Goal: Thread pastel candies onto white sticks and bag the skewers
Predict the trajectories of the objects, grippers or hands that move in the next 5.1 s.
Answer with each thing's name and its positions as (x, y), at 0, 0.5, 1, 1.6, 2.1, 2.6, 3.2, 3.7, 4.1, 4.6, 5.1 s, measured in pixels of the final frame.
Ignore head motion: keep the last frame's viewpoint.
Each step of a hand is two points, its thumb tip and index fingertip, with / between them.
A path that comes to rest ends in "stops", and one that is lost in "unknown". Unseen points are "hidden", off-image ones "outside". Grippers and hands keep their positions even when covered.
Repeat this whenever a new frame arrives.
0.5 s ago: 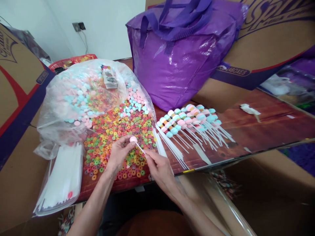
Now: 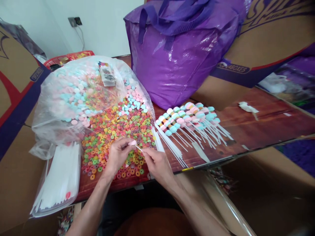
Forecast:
white stick: (140, 149) (149, 144) (152, 147) (145, 146) (145, 147) (144, 147) (143, 148) (150, 144) (149, 144) (149, 144) (147, 142)
pink marshmallow: (133, 143) (146, 141) (149, 143) (141, 143) (141, 143) (140, 144) (140, 146) (148, 140) (147, 141) (147, 141) (144, 139)
purple candy ring: hidden hidden hidden (135, 136) (136, 138) (135, 140) (137, 143) (146, 138) (145, 138) (144, 138) (142, 135)
left hand: (136, 145)/(136, 143) (138, 141)/(143, 136) (139, 138)/(142, 138) (138, 136)/(136, 132) (138, 138)/(137, 135) (134, 136)/(135, 134) (138, 142)/(136, 135) (142, 111)/(145, 110) (142, 108)/(145, 106) (146, 112)/(148, 110) (138, 128)/(137, 125)
right hand: (145, 152)/(139, 154) (152, 146)/(149, 151) (154, 148)/(151, 152) (147, 148)/(144, 152) (148, 149)/(142, 151) (147, 148)/(142, 152) (144, 148)/(141, 153) (151, 144)/(150, 151) (151, 144)/(148, 149) (150, 144)/(147, 149) (148, 144)/(144, 144)

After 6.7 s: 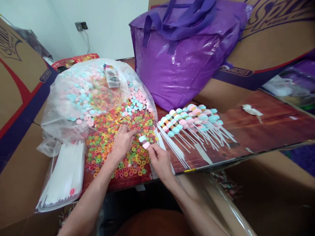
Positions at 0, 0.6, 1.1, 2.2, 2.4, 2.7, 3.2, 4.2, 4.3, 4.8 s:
white stick: (148, 148) (147, 149) (143, 150) (139, 155) (143, 155) (142, 154) (146, 152) (143, 150) (143, 150) (141, 152)
pink marshmallow: (146, 145) (146, 146) (140, 147) (137, 152) (140, 153) (139, 152) (144, 148) (140, 147) stops
purple candy ring: (144, 142) (144, 142) (138, 143) (134, 149) (137, 150) (137, 149) (141, 145) (138, 144) stops
blue marshmallow: (142, 138) (141, 140) (135, 140) (132, 146) (134, 148) (135, 146) (140, 142) (135, 140) (135, 141) (136, 143)
left hand: (133, 135)/(137, 133) (132, 135)/(134, 135) (131, 136)/(127, 135) (131, 143)/(128, 142) (131, 145)/(129, 145) (132, 146)/(137, 146) (132, 134)/(137, 133) (131, 138)/(131, 135) (131, 137)/(131, 136) (133, 139)/(133, 138)
right hand: (150, 147)/(148, 154) (149, 148)/(147, 155) (144, 150)/(142, 155) (142, 155)/(139, 160) (145, 155)/(143, 162) (143, 154)/(141, 160) (147, 151)/(146, 158) (144, 150)/(141, 154) (144, 150)/(141, 155) (142, 152)/(140, 159)

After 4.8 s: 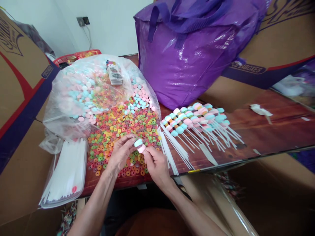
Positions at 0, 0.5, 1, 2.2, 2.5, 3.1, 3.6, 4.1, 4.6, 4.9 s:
white stick: (144, 151) (141, 151) (148, 146) (151, 146) (152, 146) (152, 147) (148, 150) stops
pink marshmallow: (142, 149) (139, 148) (146, 143) (150, 142) (151, 142) (151, 143) (146, 146) stops
purple candy ring: (140, 146) (137, 145) (145, 140) (149, 138) (150, 138) (150, 139) (144, 143) stops
blue marshmallow: (138, 142) (135, 142) (143, 137) (147, 135) (149, 134) (149, 135) (141, 140) (140, 140) (144, 139) (140, 139)
small candy ring: (136, 139) (139, 136) (141, 134) (146, 131) (147, 130) (147, 131) (139, 136) stops
blue marshmallow: hidden hidden hidden (140, 121) (138, 132) (136, 131) (134, 130) (135, 132) (140, 135) (136, 133)
left hand: (136, 138)/(136, 137) (132, 135)/(133, 137) (139, 128)/(143, 132) (139, 119)/(141, 118) (135, 130)/(139, 130) (138, 131)/(140, 129) (135, 131)/(135, 126) (134, 134)/(135, 130) (136, 138)/(140, 135) (135, 135)/(137, 131)
right hand: (145, 151)/(143, 158) (143, 151)/(139, 155) (149, 147)/(149, 155) (153, 146)/(151, 154) (154, 146)/(152, 153) (154, 147)/(152, 155) (149, 151)/(148, 158) (147, 151)/(145, 157) (146, 149)/(146, 156) (147, 148)/(146, 155)

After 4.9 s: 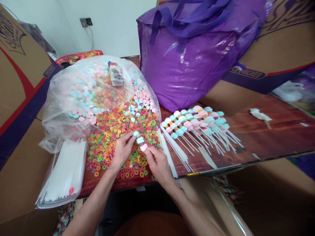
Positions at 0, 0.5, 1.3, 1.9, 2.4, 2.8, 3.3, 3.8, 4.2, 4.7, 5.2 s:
white stick: (146, 150) (145, 153) (143, 154) (139, 154) (141, 151) (142, 149) hidden hidden hidden hidden hidden
pink marshmallow: (144, 147) (142, 151) (141, 151) (138, 151) (139, 148) (140, 146) (197, 120) hidden hidden hidden hidden
left hand: (136, 136)/(138, 132) (135, 137)/(135, 132) (135, 138)/(135, 136) (135, 139)/(136, 138) (133, 138)/(132, 134) (135, 139)/(133, 135) (136, 139)/(133, 133) (132, 137)/(131, 134) (132, 118)/(132, 122) (138, 115)/(140, 113) (143, 115)/(143, 112)
right hand: (147, 150)/(146, 157) (146, 153)/(145, 160) (144, 154)/(143, 162) (141, 154)/(138, 159) (142, 151)/(136, 155) (145, 150)/(139, 155) (199, 123)/(192, 126) (189, 138)/(185, 135) (174, 144)/(172, 145) (172, 142)/(170, 146) (164, 145)/(159, 148)

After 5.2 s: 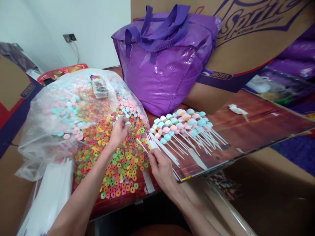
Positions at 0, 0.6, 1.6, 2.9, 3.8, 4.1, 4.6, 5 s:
white stick: (145, 148) (133, 154) (134, 157) (136, 159) (136, 161) (138, 158) (136, 160) (136, 160)
blue marshmallow: (127, 123) (122, 144) (131, 153) (131, 153) (134, 158) (136, 155) (133, 157) (133, 157)
red candy ring: hidden hidden hidden (125, 149) (131, 156) (133, 152) (130, 154) (130, 153)
left hand: (130, 125)/(130, 121) (125, 146)/(123, 140) (129, 156)/(132, 149) (124, 149)/(123, 144) (131, 155)/(129, 148) (115, 129)/(120, 126) (117, 124)/(119, 123) (115, 126)/(116, 126)
right hand: (152, 154)/(148, 157) (140, 161)/(132, 154) (137, 160)/(130, 157) (138, 161)/(132, 157) (137, 160)/(134, 165) (140, 158)/(138, 165) (138, 159)/(136, 166) (138, 159)/(136, 165)

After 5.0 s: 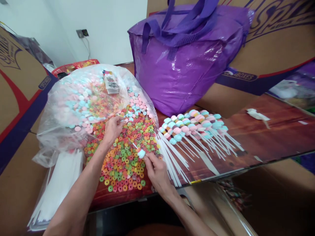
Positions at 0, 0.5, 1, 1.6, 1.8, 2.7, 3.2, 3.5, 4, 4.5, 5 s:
pink and blue marshmallow: (127, 121) (127, 121) (128, 134) (129, 150) (129, 153) (123, 149) (127, 152) (131, 151) (138, 144) stops
left hand: (124, 123)/(125, 122) (125, 129)/(124, 130) (132, 131)/(134, 131) (127, 146)/(129, 142) (131, 149)/(132, 146) (129, 145)/(128, 142) (133, 148)/(133, 146) (133, 149)/(135, 146) (128, 125)/(131, 123) (130, 126)/(134, 125) (132, 135)/(137, 134)
right hand: (146, 157)/(144, 163) (146, 157)/(143, 163) (146, 157)/(143, 162) (146, 157)/(144, 162) (145, 158)/(142, 163) (143, 160)/(140, 163) (140, 160)/(139, 167) (139, 155)/(138, 163) (148, 154)/(147, 161) stops

